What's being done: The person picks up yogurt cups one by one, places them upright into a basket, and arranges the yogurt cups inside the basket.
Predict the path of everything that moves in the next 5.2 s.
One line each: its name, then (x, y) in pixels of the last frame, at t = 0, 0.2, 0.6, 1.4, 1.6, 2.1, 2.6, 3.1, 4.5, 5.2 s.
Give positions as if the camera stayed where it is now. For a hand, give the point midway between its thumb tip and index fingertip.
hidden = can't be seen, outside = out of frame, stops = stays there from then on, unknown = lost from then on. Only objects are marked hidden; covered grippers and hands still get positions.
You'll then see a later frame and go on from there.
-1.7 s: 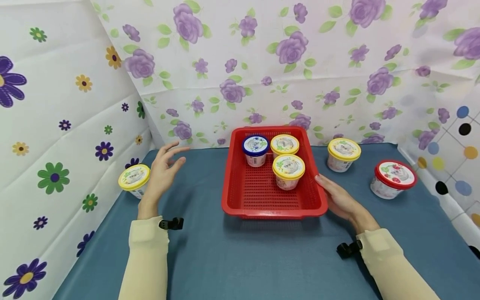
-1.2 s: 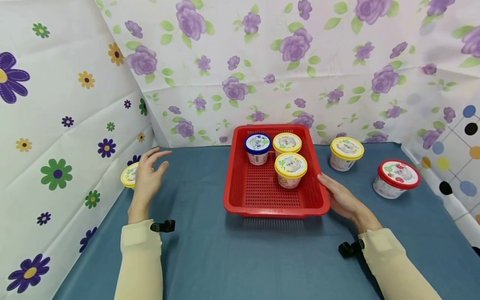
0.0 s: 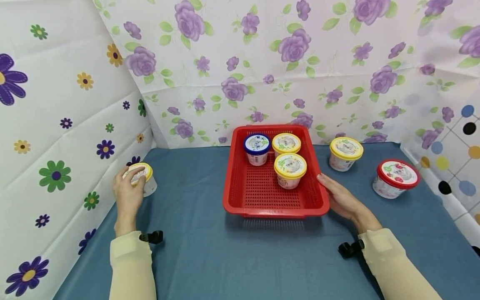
yogurt cup with yellow lid: (143, 179) (142, 179) (143, 179) (142, 179) (142, 179) (142, 179) (142, 179) (144, 177) (160, 166) (173, 162)
left hand: (143, 171) (142, 172) (142, 173) (144, 176) (144, 176) (144, 175) (144, 175) (146, 174) (160, 165) (172, 160)

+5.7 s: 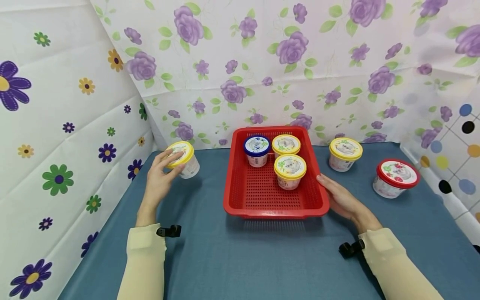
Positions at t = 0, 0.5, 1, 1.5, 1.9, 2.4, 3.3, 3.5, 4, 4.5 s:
yogurt cup with yellow lid: (183, 159) (190, 154) (195, 150) (209, 137) (219, 136) (230, 135) (253, 136) (256, 136) (259, 137) (262, 144)
left hand: (182, 158) (189, 153) (195, 149) (207, 139) (218, 137) (228, 135) (250, 136) (253, 135) (258, 136) (260, 143)

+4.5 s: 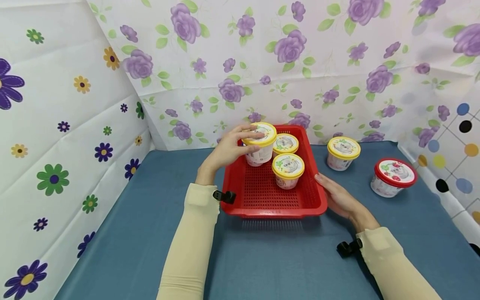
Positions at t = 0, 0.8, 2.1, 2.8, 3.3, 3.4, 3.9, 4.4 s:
yogurt cup with yellow lid: (259, 143) (257, 156) (256, 162) (254, 169) stops
left hand: (258, 142) (257, 155) (257, 161) (255, 166) (254, 167) (253, 168) (250, 170) (251, 172)

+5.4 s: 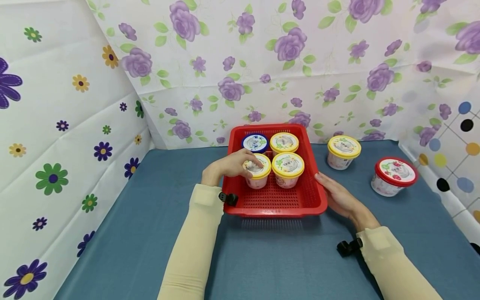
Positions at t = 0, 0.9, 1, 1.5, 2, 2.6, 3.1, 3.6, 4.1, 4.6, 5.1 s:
left hand: (254, 172) (253, 161) (253, 160) (252, 154) (238, 149) (221, 150) (219, 157) (222, 164) (223, 166) (224, 168) (227, 167)
right hand: (307, 173) (307, 173) (307, 173) (307, 173) (307, 173) (307, 173) (307, 173) (307, 174) (309, 171) (314, 165) (321, 153)

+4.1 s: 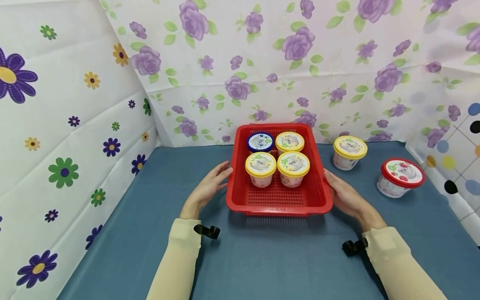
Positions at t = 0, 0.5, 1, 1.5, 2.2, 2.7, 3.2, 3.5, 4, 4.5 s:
right hand: (314, 171) (319, 164) (327, 153) (342, 143) (358, 139) (380, 139) (386, 139) (385, 145) (389, 164) (392, 171)

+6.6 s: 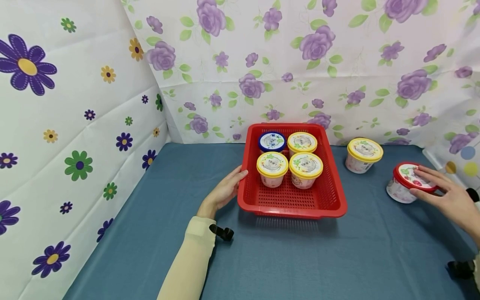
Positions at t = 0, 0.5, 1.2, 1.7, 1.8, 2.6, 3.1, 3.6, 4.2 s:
yogurt cup with red lid: (411, 182) (405, 175) (394, 163) (391, 161) (391, 161) (376, 152) (362, 147) (352, 144) (340, 143)
right hand: (405, 177) (401, 170) (389, 159) (386, 157) (387, 157) (374, 147) (361, 144) (350, 142) (339, 142)

